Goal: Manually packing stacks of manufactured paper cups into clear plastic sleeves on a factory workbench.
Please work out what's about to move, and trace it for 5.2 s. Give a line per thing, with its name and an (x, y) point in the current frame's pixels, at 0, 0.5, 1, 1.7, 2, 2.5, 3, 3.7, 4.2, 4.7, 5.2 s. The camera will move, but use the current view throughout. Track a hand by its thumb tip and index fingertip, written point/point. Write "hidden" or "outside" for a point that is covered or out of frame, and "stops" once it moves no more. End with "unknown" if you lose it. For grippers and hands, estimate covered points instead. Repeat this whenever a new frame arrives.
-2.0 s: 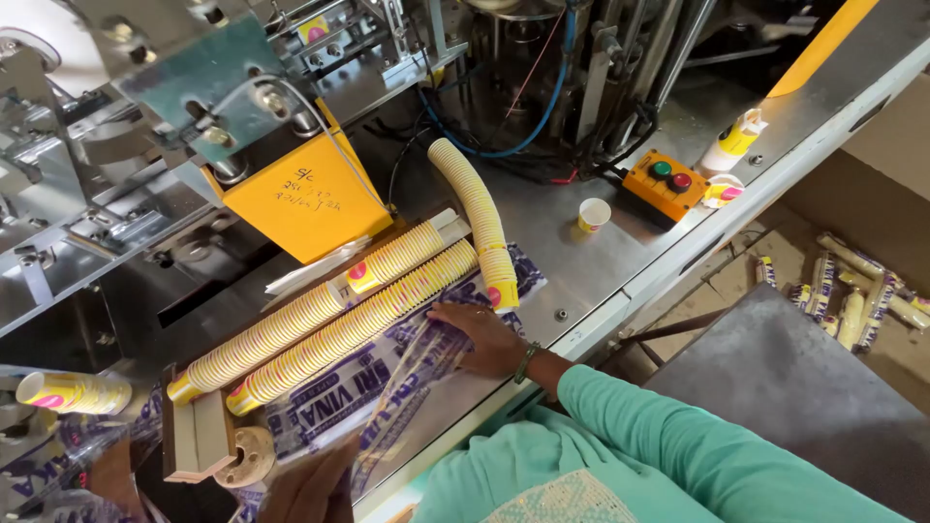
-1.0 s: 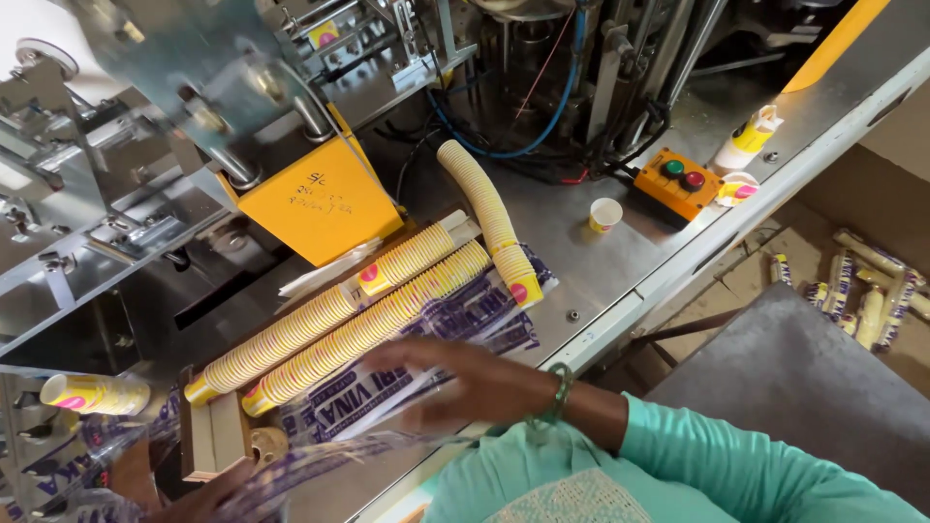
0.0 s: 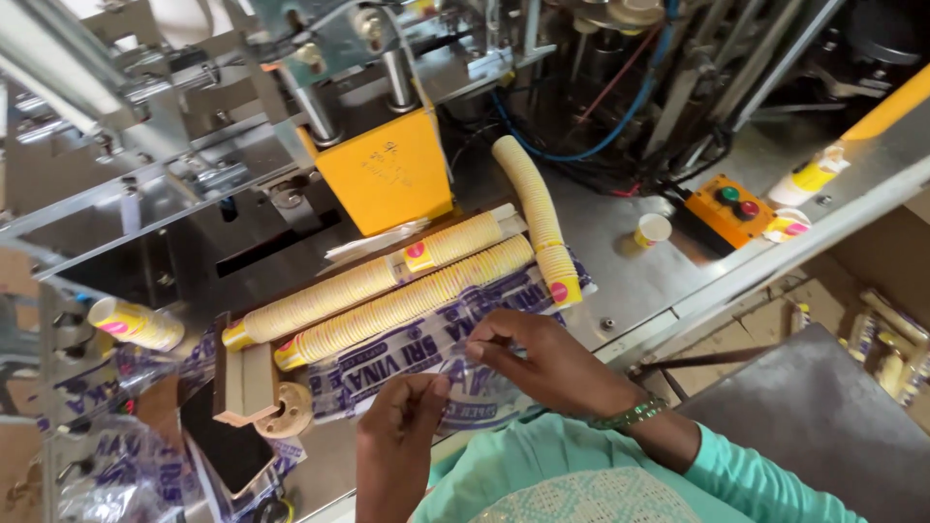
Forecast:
clear plastic sleeve with purple print: (462, 389) (464, 392) (457, 391) (462, 378) (445, 354) (441, 350) (402, 342) (396, 385) (390, 365) (360, 233) (442, 308)
long stack of yellow paper cups: (312, 305) (312, 305) (312, 305) (312, 305) (312, 305) (312, 305) (312, 305) (344, 306) (423, 317) (445, 362) (485, 389)
left hand: (442, 388)/(443, 384) (440, 389)/(446, 410) (445, 391)/(439, 386) (460, 380)/(446, 401) (462, 370)/(432, 395) (437, 353)/(414, 367) (383, 334)/(387, 322) (299, 340)/(299, 342) (363, 265)/(361, 247) (306, 212)/(304, 204) (466, 424)/(472, 416)
right hand: (471, 354)/(476, 353) (467, 358)/(468, 353) (466, 363)/(470, 348) (464, 358)/(466, 348) (455, 371)/(465, 346) (444, 332)/(453, 322) (411, 364)/(418, 362) (393, 296)/(407, 283) (384, 280)/(369, 204) (405, 341)/(383, 259) (538, 442)/(488, 370)

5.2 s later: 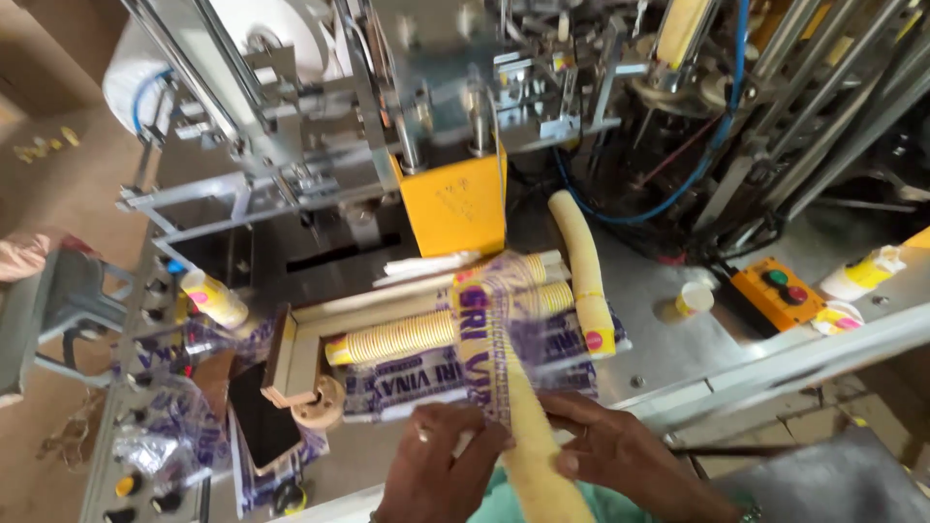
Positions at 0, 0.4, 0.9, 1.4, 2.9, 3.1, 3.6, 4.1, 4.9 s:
clear plastic sleeve with purple print: (488, 334) (472, 398) (569, 412) (518, 396) (483, 405) (473, 425) (452, 444) (441, 454) hidden
long stack of yellow paper cups: (516, 407) (511, 455) (485, 415) hidden (506, 439) (478, 452) (454, 467) hidden hidden
short stack of yellow paper cups: (526, 270) (526, 270) (526, 270) (526, 270) (526, 270) (526, 270) (526, 270) (526, 270) (498, 292)
left hand: (491, 441)/(499, 432) (538, 470)/(526, 462) (584, 492)/(556, 384) (523, 401)/(514, 360) (474, 384)/(474, 367) (458, 394)/(472, 385) (449, 447)/(451, 412) (434, 478)/(432, 467) outside
right hand: (555, 462)/(518, 396) outside/(573, 465) (558, 425)/(539, 397) (571, 430)/(553, 437) (506, 387)/(510, 364) (506, 367)/(496, 350) (484, 407)/(470, 388) (495, 407)/(470, 396) (531, 299)/(540, 272)

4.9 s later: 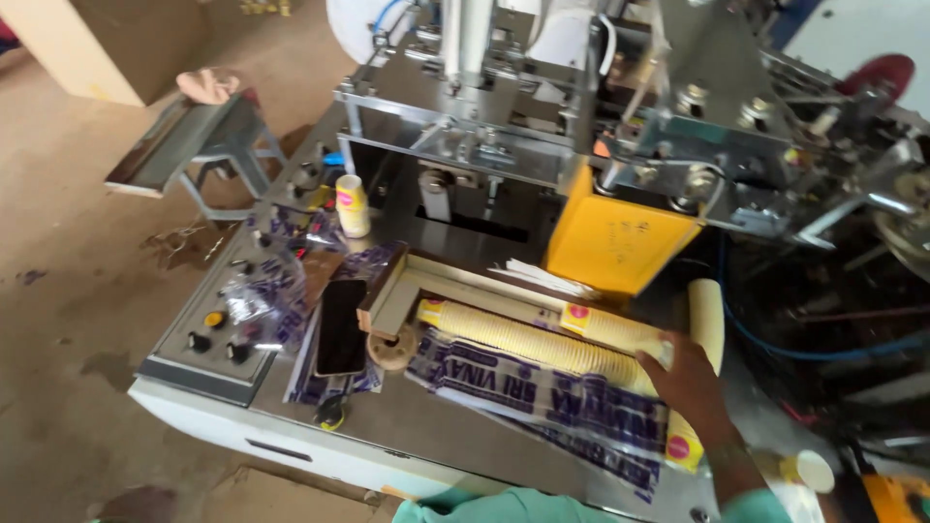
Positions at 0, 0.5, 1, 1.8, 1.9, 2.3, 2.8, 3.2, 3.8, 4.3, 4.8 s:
short stack of yellow paper cups: (618, 331) (447, 274) (447, 274) (447, 274) (447, 274) (447, 274) (447, 274) (455, 271) (460, 264) stops
curved stack of yellow paper cups: (705, 349) (705, 349) (707, 368) (703, 361) (706, 360) (667, 305) (580, 298) (626, 305) (637, 307) stops
clear plastic sleeve with purple print: (538, 392) (538, 392) (538, 392) (538, 392) (538, 392) (538, 392) (538, 392) (538, 392) (538, 392) (538, 392) (571, 376)
left hand: (205, 479)/(211, 480) (457, 359)/(473, 324) (567, 418)/(569, 411) (703, 446)/(703, 449) (693, 438)/(696, 437) (584, 353)/(578, 338) (507, 304)/(507, 296) (552, 307)/(549, 286) (553, 309)/(551, 286) (528, 357)/(531, 345) (528, 377)/(520, 372)
right hand: (642, 356)/(663, 336) (634, 360)/(648, 340) (709, 352)/(725, 332) (689, 318)/(723, 285) (706, 315)/(746, 284) (728, 310)/(781, 315) (625, 330)/(640, 308) (559, 321)/(567, 284) (565, 316)/(575, 284) (597, 347)/(607, 322) (581, 410)/(602, 368)

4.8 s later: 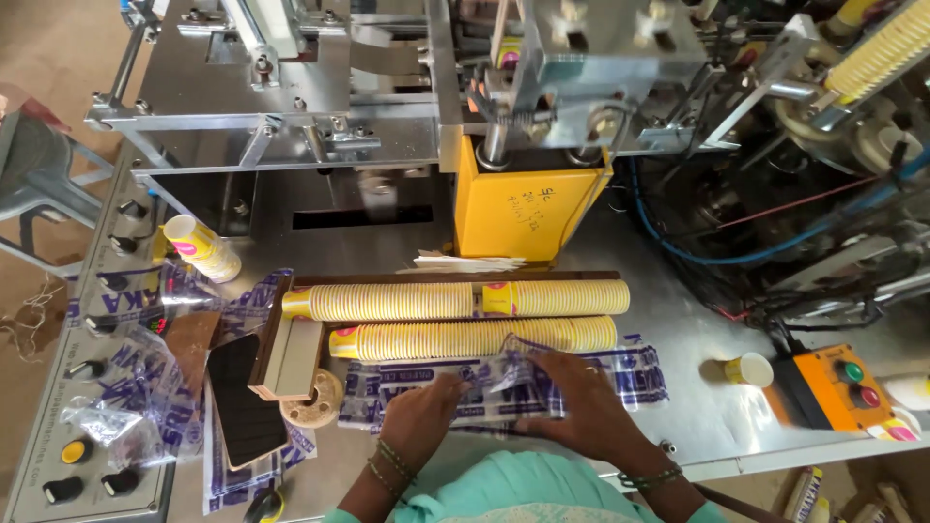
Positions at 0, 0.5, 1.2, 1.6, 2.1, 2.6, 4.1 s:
clear plastic sleeve with purple print: (509, 381) (490, 396) (517, 492) (525, 488) (511, 470) (501, 500) (509, 457)
left hand: (464, 392)/(455, 387) (375, 412)/(380, 384) (469, 397)/(464, 367) (482, 388)/(475, 371) (484, 394)/(477, 388) (505, 408)/(494, 404) (501, 405)/(480, 409)
right hand: (526, 417)/(538, 361) (609, 360)/(602, 339) (511, 396)/(500, 366) (539, 364)/(527, 353) (524, 370)/(519, 365) (510, 391)/(515, 361) (528, 391)/(539, 385)

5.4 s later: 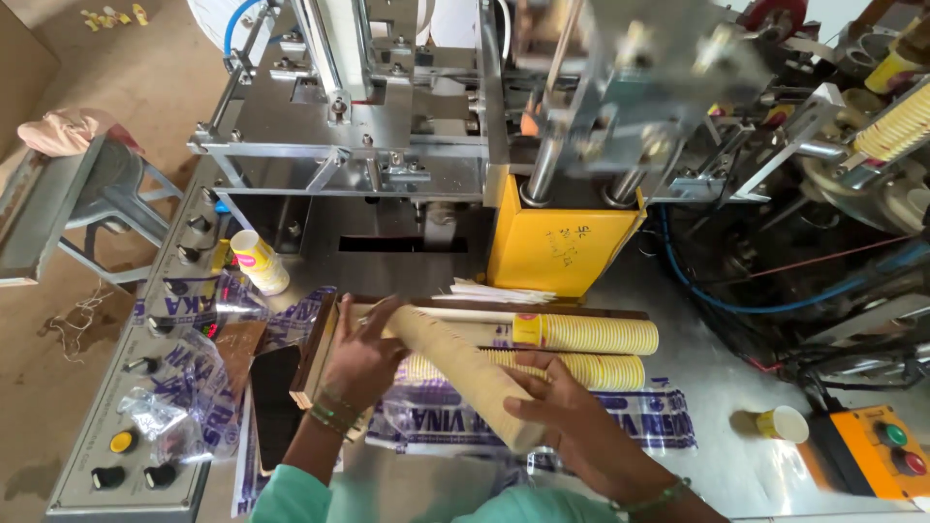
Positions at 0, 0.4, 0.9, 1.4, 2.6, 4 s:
short stack of yellow paper cups: (443, 353) (544, 400) (542, 470) (513, 455) hidden (541, 519)
clear plastic sleeve with purple print: (414, 429) (483, 406) (530, 274) (505, 416) (593, 431) (555, 410)
left hand: (413, 353)/(408, 349) (469, 304)/(475, 290) (492, 309)/(499, 288) outside (582, 459)/(596, 402) (606, 455)/(589, 436)
right hand: (511, 391)/(511, 358) (527, 377)/(522, 285) (511, 408)/(504, 355) outside/(576, 497) (648, 488)/(658, 496) (626, 430)/(613, 429)

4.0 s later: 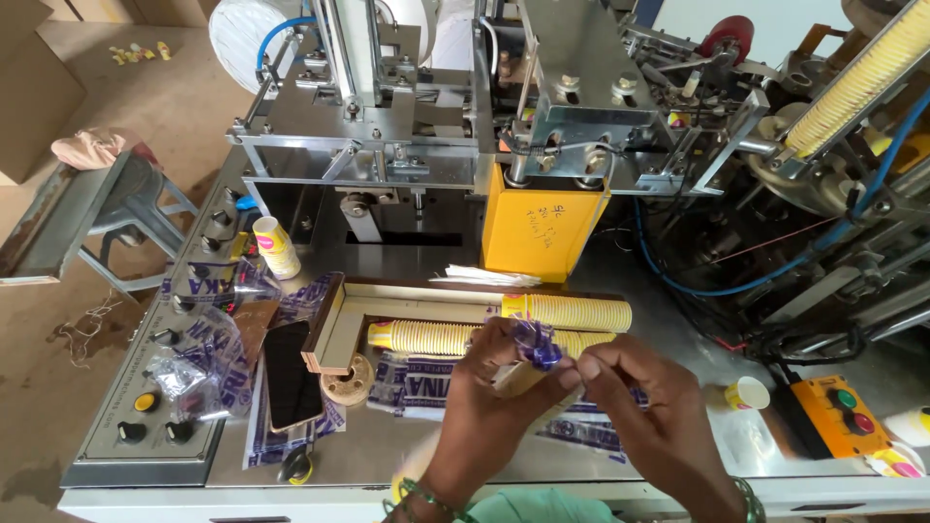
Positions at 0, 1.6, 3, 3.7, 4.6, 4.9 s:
curved stack of yellow paper cups: (567, 312) (562, 318) (393, 297) (396, 298) stops
long stack of yellow paper cups: (480, 341) (480, 341) (595, 324) (556, 300) (575, 316) (575, 316)
right hand: (591, 371)/(581, 373) (613, 340)/(627, 322) (729, 336)/(728, 319) (515, 319)/(518, 289) (569, 411)/(582, 384) (562, 412)/(580, 394)

